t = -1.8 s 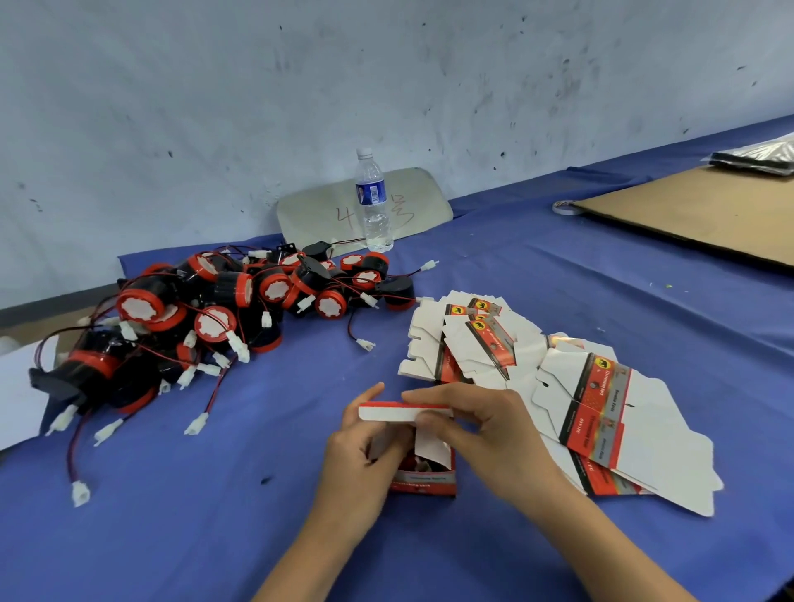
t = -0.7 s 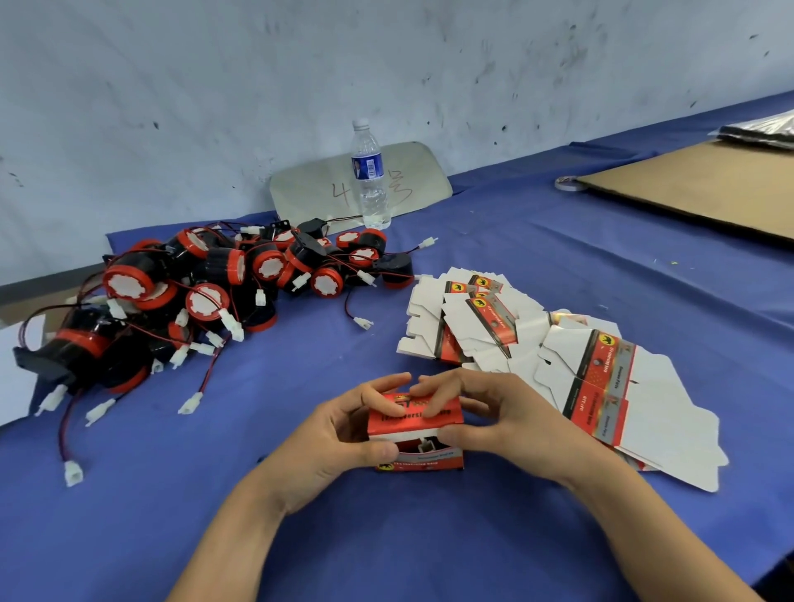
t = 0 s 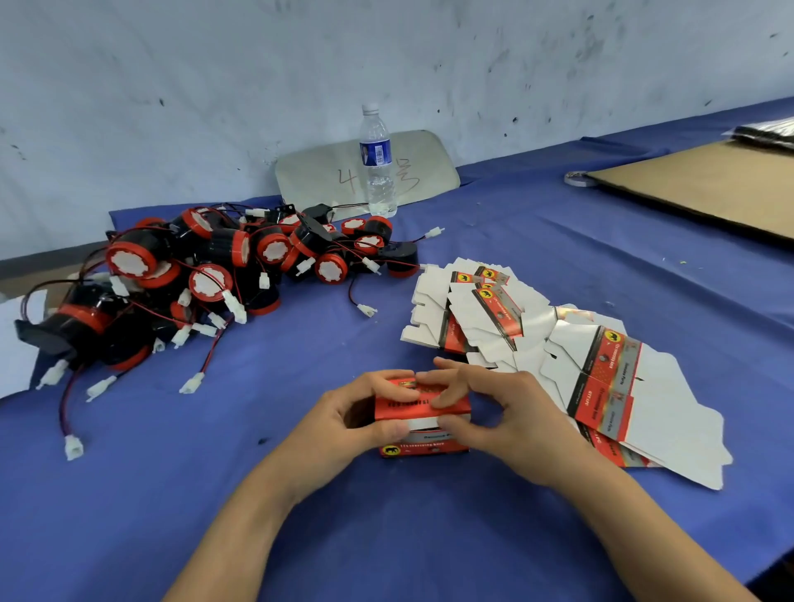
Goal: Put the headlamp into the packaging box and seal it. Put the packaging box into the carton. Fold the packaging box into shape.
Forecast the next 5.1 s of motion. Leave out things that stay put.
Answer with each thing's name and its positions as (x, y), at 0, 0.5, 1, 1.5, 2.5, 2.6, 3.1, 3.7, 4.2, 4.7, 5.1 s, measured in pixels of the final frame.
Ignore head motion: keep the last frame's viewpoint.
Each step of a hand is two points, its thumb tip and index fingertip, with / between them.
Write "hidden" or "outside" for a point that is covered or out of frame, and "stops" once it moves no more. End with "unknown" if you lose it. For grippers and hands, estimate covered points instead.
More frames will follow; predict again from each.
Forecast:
red and white packaging box: (422, 418) (424, 421) (428, 418) (425, 417) outside outside hidden hidden hidden hidden hidden
red and white packaging box: (618, 387) (618, 387) (618, 387) (618, 387) (618, 387) (618, 387) (559, 375) (511, 298) (358, 392) (383, 387) (375, 388)
left hand: (410, 426)/(420, 401) (408, 422)/(421, 381) (435, 441)/(424, 403) (429, 427)/(422, 405) (326, 370)/(365, 350) (326, 370)/(363, 350) (332, 375)/(370, 357) (346, 372)/(361, 344) (446, 464)/(354, 325) (377, 389)/(348, 360) (421, 432)/(278, 333)
right hand: (437, 421)/(437, 411) (441, 424)/(427, 409) (457, 424)/(440, 406) (436, 424)/(436, 394) outside (612, 406)/(729, 313) (550, 428)/(563, 366) (491, 328)/(493, 285) (364, 465)/(385, 317) (411, 369)/(417, 320) (397, 398)/(407, 310)

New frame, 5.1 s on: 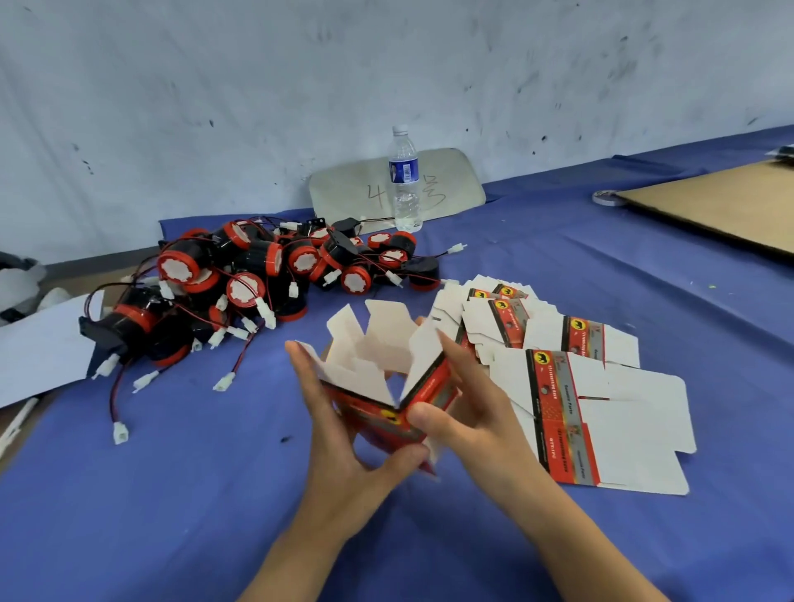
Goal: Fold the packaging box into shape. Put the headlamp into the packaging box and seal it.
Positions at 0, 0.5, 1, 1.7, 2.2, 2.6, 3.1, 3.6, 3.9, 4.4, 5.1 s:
red and white packaging box: (387, 395) (410, 420) (409, 447) (412, 448) (411, 438) (416, 439) (406, 429) (384, 397) (385, 389) (394, 407) (415, 425)
black and red headlamp: (238, 236) (238, 236) (238, 236) (238, 236) (238, 236) (238, 236) (238, 236) (238, 236) (238, 236) (246, 238) (500, 411)
left hand: (429, 440)/(303, 340) (397, 432)/(374, 343) (415, 450)/(406, 417) (422, 454)/(416, 408) (438, 458)/(374, 393) (439, 462)/(383, 371) (433, 451)/(368, 353) (325, 410)/(322, 368) (282, 314)/(278, 284) (255, 230)/(267, 230) (435, 284)/(362, 190)
right hand: (407, 405)/(419, 325) (415, 395)/(427, 312) (420, 406)/(416, 322) (422, 368)/(383, 352) (413, 426)/(384, 346) (427, 426)/(385, 353) (419, 423)/(375, 368) (410, 439)/(312, 397) (398, 443)/(341, 399) (416, 414)/(373, 359) (491, 338)/(508, 289)

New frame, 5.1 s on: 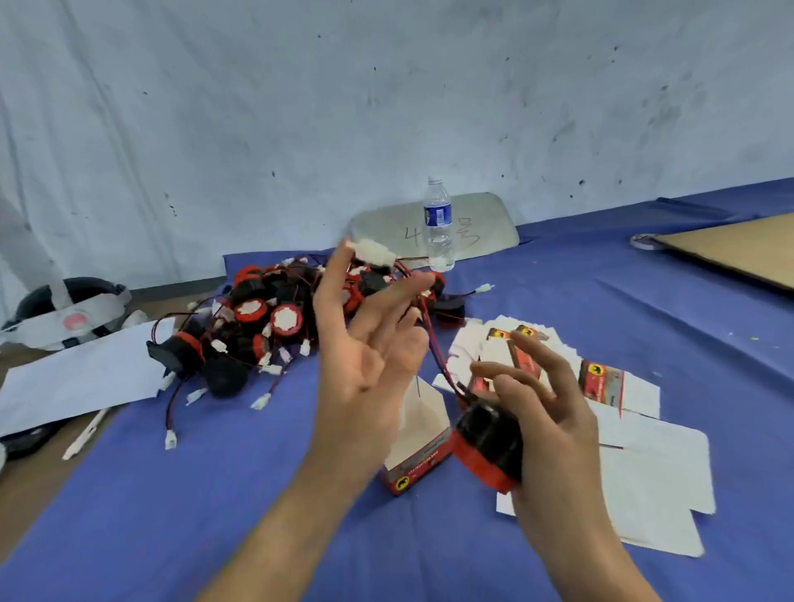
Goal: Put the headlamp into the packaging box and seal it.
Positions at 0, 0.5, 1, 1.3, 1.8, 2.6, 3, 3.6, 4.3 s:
red and white packaging box: (416, 447) (416, 447) (416, 447) (416, 447) (417, 430) (431, 438) (429, 439) (430, 427) (434, 419)
black and red headlamp: (490, 444) (423, 420) (389, 395) (389, 404) (427, 420) (426, 434) (427, 429) (436, 442) (423, 418)
left hand: (427, 326)/(371, 248) (457, 463)/(410, 378) (420, 417)/(388, 360) (422, 419)/(396, 372) (435, 433)/(421, 390) (466, 467)/(436, 389) (462, 466)/(431, 387) (469, 466)/(461, 418) (446, 447)/(441, 427)
right hand: (488, 377)/(504, 333) (441, 412)/(456, 331) (444, 404)/(448, 395) (439, 409)/(437, 397) (452, 401)/(453, 410) (468, 442)/(465, 424) (416, 414)/(446, 410) (454, 409)/(452, 407) (469, 379)/(473, 384)

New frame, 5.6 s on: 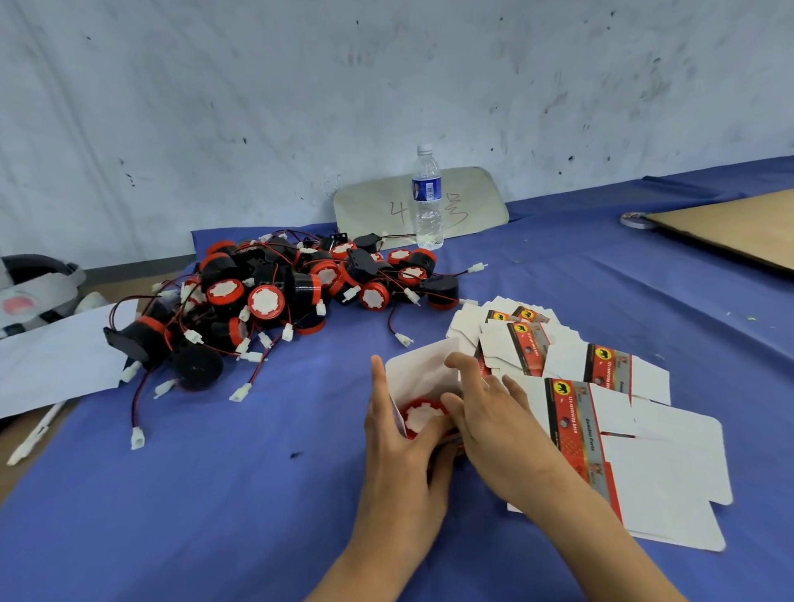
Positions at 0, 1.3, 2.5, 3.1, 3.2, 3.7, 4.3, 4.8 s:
red and white packaging box: (424, 410) (445, 432) (448, 423) (490, 477) (483, 474) (471, 452) (469, 452) (447, 439)
black and red headlamp: (423, 418) (436, 444) hidden hidden hidden hidden hidden hidden
left hand: (457, 442)/(466, 417) (451, 430)/(453, 373) (467, 444)/(476, 391) (490, 476)/(512, 446) (486, 473)/(509, 444) (464, 457)/(474, 437) (440, 450)/(452, 431) (422, 434)/(427, 415)
right hand: (447, 386)/(441, 352) (460, 432)/(470, 430) (468, 423)/(468, 410) (485, 400)/(468, 416) (468, 413)/(462, 418) (463, 426)/(458, 407) (463, 464)/(449, 434) (443, 482)/(421, 411)

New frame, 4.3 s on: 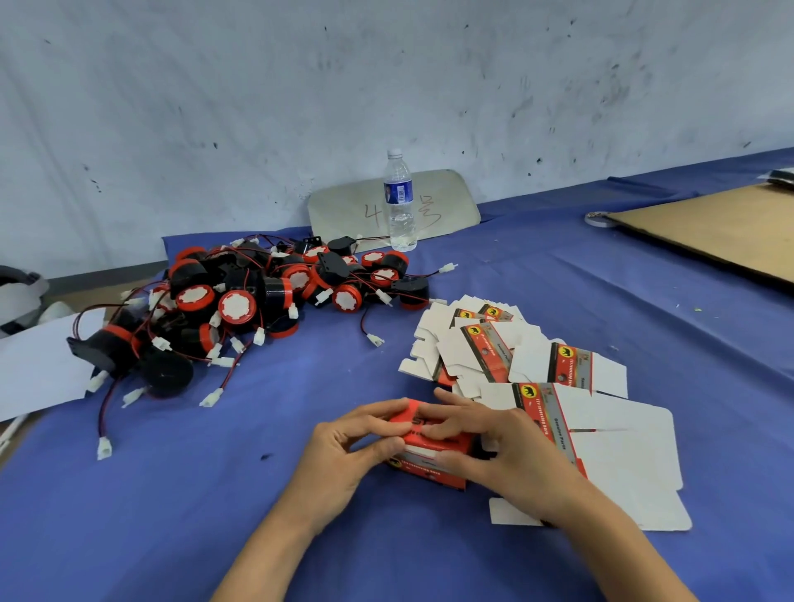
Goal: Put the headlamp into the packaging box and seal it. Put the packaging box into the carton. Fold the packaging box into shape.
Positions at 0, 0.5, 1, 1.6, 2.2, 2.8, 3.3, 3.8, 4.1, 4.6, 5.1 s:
red and white packaging box: (431, 444) (412, 434) (773, 389) hidden hidden hidden hidden hidden hidden hidden hidden
red and white packaging box: (571, 449) (571, 449) (571, 449) (543, 449) (422, 399) (388, 406) (391, 401) (433, 440) (443, 445) (402, 442) (400, 439)
left hand: (403, 444)/(415, 426) (387, 430)/(393, 412) (335, 392)/(367, 396) (343, 397)/(378, 403) (421, 435)/(409, 378) (432, 475)/(348, 352) (416, 443)/(326, 347) (467, 473)/(430, 439) (465, 478)/(427, 456) (394, 432)/(394, 417) (384, 428)/(397, 386)
right hand: (423, 456)/(411, 428) (408, 475)/(386, 408) (754, 402)/outside (504, 500)/(501, 365) (478, 350)/(465, 340) (397, 419)/(407, 345) (432, 386)/(421, 347) (465, 371)/(433, 348) (479, 367)/(432, 371) (423, 394)/(402, 381) (438, 407)/(410, 399)

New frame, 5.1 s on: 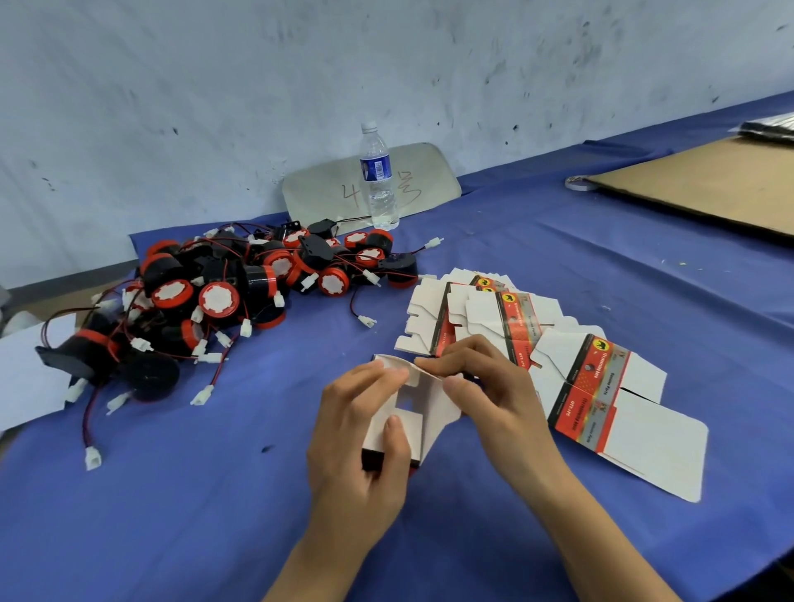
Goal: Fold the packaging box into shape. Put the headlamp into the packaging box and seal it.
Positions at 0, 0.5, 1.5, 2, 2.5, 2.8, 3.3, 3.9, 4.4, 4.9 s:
red and white packaging box: (407, 416) (421, 423) (415, 417) (425, 423) (401, 399) (406, 400) (418, 388) (448, 419) stops
black and red headlamp: (151, 375) (151, 375) (151, 375) (151, 375) (151, 375) (151, 375) (161, 370) (419, 389) (422, 405) (404, 390)
left hand: (389, 406)/(399, 362) (432, 435)/(407, 341) (466, 474)/(415, 345) (475, 474)/(421, 345) (441, 435)/(367, 335) (368, 408)/(336, 336) (188, 378)/(166, 352) (413, 408)/(431, 355) (428, 421)/(406, 347) (421, 407)/(412, 362)
right hand: (442, 380)/(413, 375) (456, 377)/(426, 415) (424, 416)/(404, 352) (434, 423)/(406, 335) (420, 388)/(434, 335) (417, 401)/(415, 320) (387, 434)/(347, 383) (494, 353)/(466, 317) (446, 366)/(437, 351) (491, 340)/(522, 289)

